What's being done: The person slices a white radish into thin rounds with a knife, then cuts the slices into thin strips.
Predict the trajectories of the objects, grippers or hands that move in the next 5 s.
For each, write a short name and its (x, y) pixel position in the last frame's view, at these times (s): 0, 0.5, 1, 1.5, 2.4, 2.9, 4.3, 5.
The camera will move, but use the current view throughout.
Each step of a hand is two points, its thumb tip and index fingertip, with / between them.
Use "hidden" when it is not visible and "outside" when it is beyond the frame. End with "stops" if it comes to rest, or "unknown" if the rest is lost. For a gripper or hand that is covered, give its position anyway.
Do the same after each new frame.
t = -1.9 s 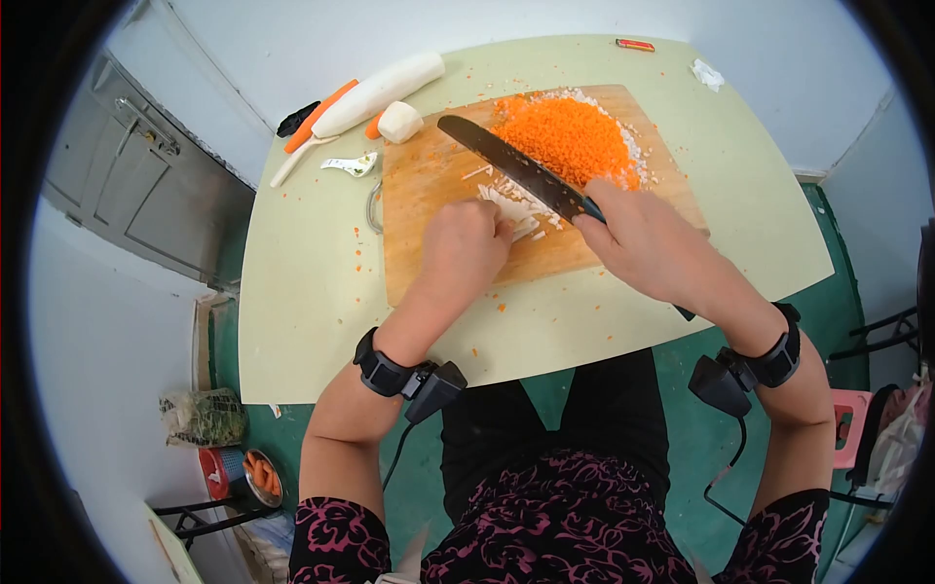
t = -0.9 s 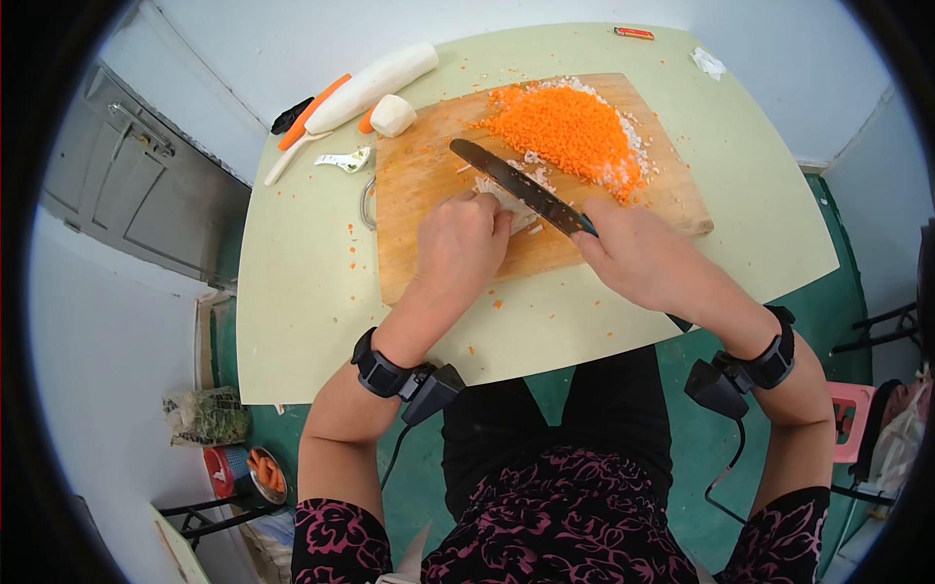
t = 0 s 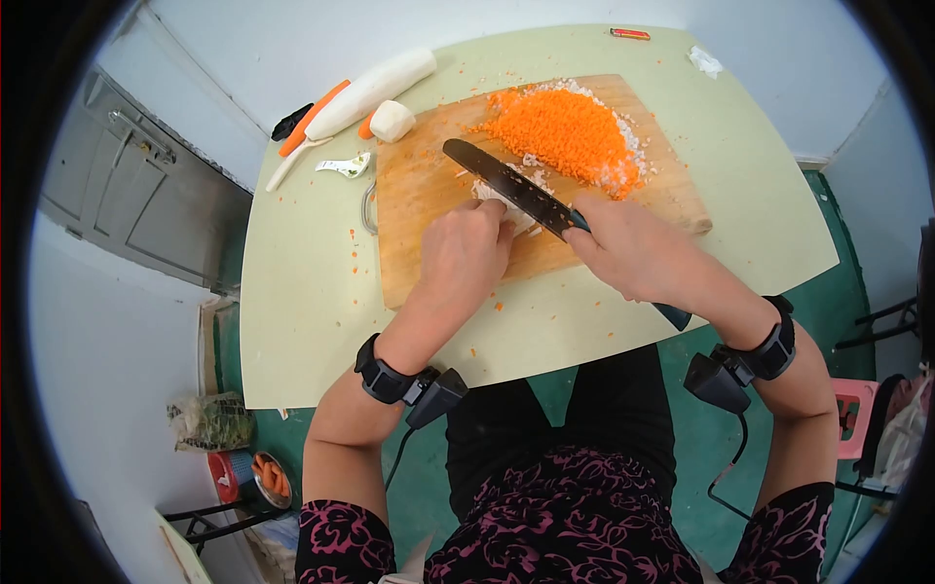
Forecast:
black kitchen knife: (535, 201) (530, 206) (544, 185) (533, 203) (525, 199) (525, 180) (515, 186) (488, 182)
right hand: (570, 229)/(591, 235) (572, 242)/(592, 248) (586, 223)/(607, 234) (571, 236)/(589, 246) (580, 235)/(588, 237) (572, 218)/(584, 228) (559, 209)/(569, 206) (528, 208)/(537, 203)

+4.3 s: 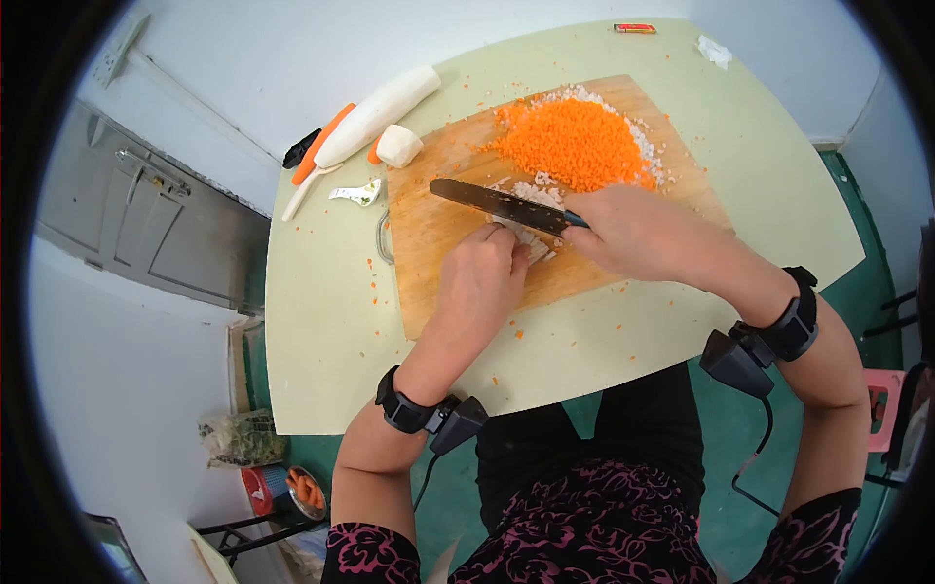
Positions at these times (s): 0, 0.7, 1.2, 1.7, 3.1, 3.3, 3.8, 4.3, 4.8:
black kitchen knife: (526, 213) (499, 209) (556, 151) (549, 241) (539, 234) (530, 231) (524, 210) (518, 229) (513, 213)
right hand: (573, 235)/(584, 229) (541, 234)/(551, 226) (602, 191)/(616, 205) (596, 282)/(612, 270) (597, 259)/(608, 269) (576, 260)/(581, 257) (568, 229)/(577, 221) (563, 257)/(574, 245) (552, 231)/(562, 219)

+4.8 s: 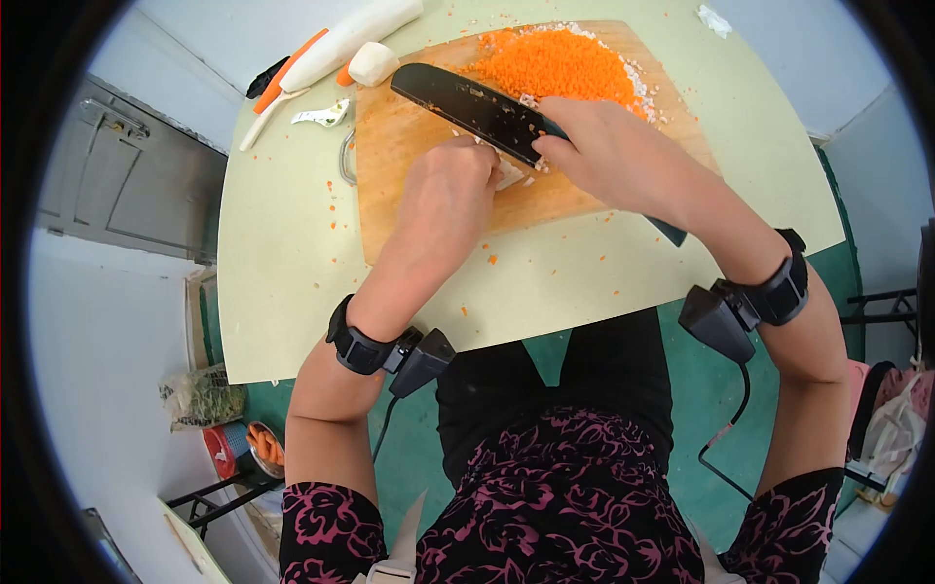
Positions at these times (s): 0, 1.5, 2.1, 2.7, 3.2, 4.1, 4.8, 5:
black kitchen knife: (497, 121) (501, 143) (470, 111) (475, 137) (479, 143) (480, 132) (485, 145) (482, 147)
bunch of white radish strips: (504, 172) (503, 177) (488, 170) (475, 162) (480, 167) (481, 167) (483, 174) (481, 175)
left hand: (486, 177)/(485, 167) (490, 174)/(481, 178) (470, 179)/(477, 164) (475, 173)/(467, 163) (472, 181)/(475, 174) stops
right hand: (539, 141)/(549, 133) (550, 174)/(560, 172) (508, 133)/(527, 138) (518, 165)/(539, 157) (532, 175)/(553, 169) (533, 153)/(541, 150) (542, 176)/(553, 171) (533, 173)/(546, 164)

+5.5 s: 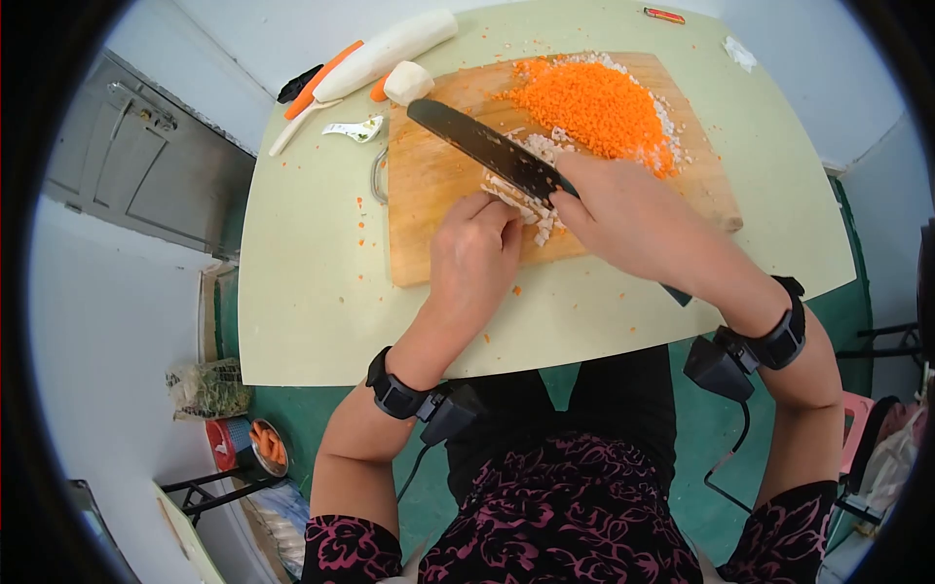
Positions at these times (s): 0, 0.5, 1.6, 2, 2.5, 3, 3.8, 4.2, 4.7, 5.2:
black kitchen knife: (514, 165) (516, 193) (519, 196) (514, 198) (510, 173) (557, 138) (556, 185) (558, 185) (547, 193) (535, 197)
bunch of white radish strips: (513, 203) (514, 213) (516, 214) (517, 218) (516, 217) (493, 225) (496, 218) (496, 187) (507, 198) (514, 206)
left hand: (511, 219)/(511, 214) (509, 221)/(511, 213) (506, 224)/(507, 216) (503, 226)/(509, 217) (498, 214)/(500, 205) (479, 164)/(490, 157) (493, 230)/(481, 195) (488, 204)/(485, 181) (496, 211)/(486, 199) (496, 212)/(496, 204)
right hand: (565, 198)/(575, 195) (582, 235)/(587, 228) (582, 237)/(593, 233) (572, 240)/(582, 229) (558, 207)/(572, 207) (604, 186)/(619, 205) (603, 235)/(611, 241) (602, 235)/(614, 243) (585, 239)/(608, 242) (580, 246)/(603, 245)

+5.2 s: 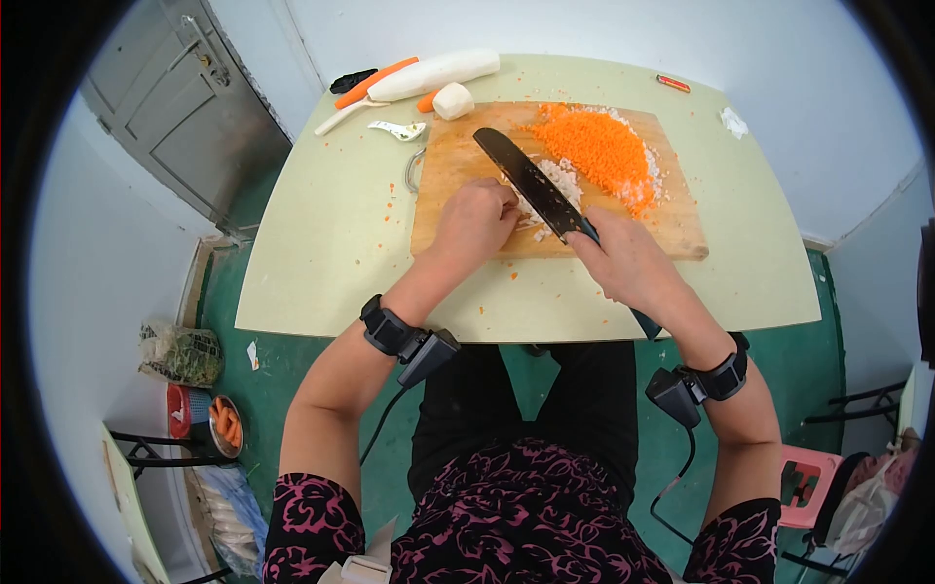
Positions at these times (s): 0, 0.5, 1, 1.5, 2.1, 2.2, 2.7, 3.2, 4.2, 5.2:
black kitchen knife: (544, 197) (532, 203) (533, 200) (523, 189) (519, 203) (510, 198) (520, 196) (507, 188) (517, 178) (513, 195)
right hand: (572, 238)/(590, 243) (560, 235)/(577, 237) (568, 229)/(583, 230) (551, 211)/(568, 218) (553, 235)/(571, 232) (540, 232)/(558, 228) (552, 221)/(570, 225) (532, 209)/(553, 214) (541, 196)/(554, 204) (539, 221)/(558, 218)

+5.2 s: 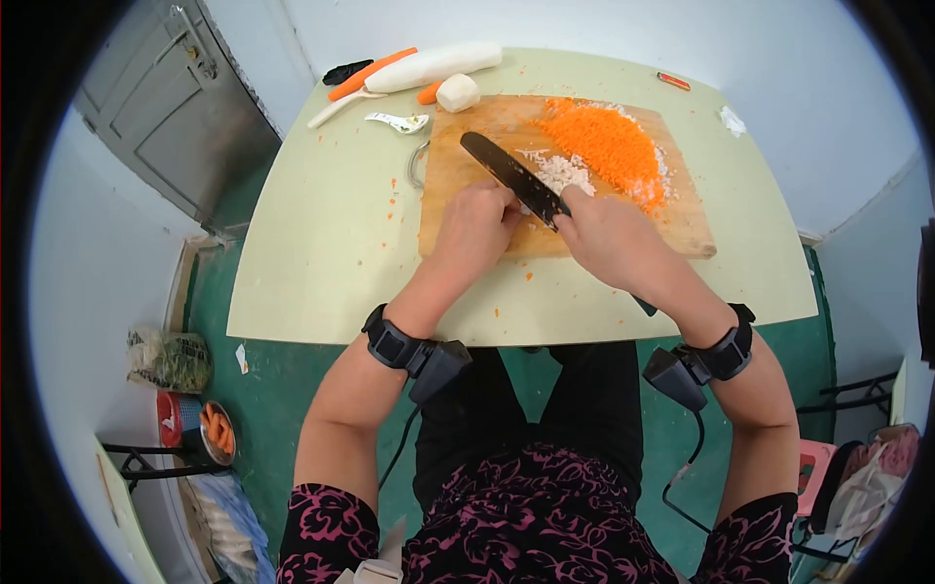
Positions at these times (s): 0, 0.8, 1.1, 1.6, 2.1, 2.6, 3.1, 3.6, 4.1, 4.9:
black kitchen knife: (532, 191) (528, 170) (523, 188) (511, 184) (510, 179) (514, 172) (518, 192) (518, 169) (517, 181) (513, 172)
left hand: (512, 214)/(512, 207) (505, 209)/(500, 201) (502, 218)/(503, 210) (502, 214)/(504, 206) (504, 211)/(508, 204) (506, 198)/(499, 194) (502, 216)/(497, 211) (499, 218)/(503, 211) stops
right hand: (559, 218)/(577, 215) (559, 200)/(577, 205) (546, 213)/(565, 213) (541, 215)/(558, 212) (539, 199)/(554, 195) (543, 194)/(562, 200) (553, 224)/(562, 212) (553, 205)/(574, 205) (550, 211)/(574, 211) (545, 207)/(568, 208)

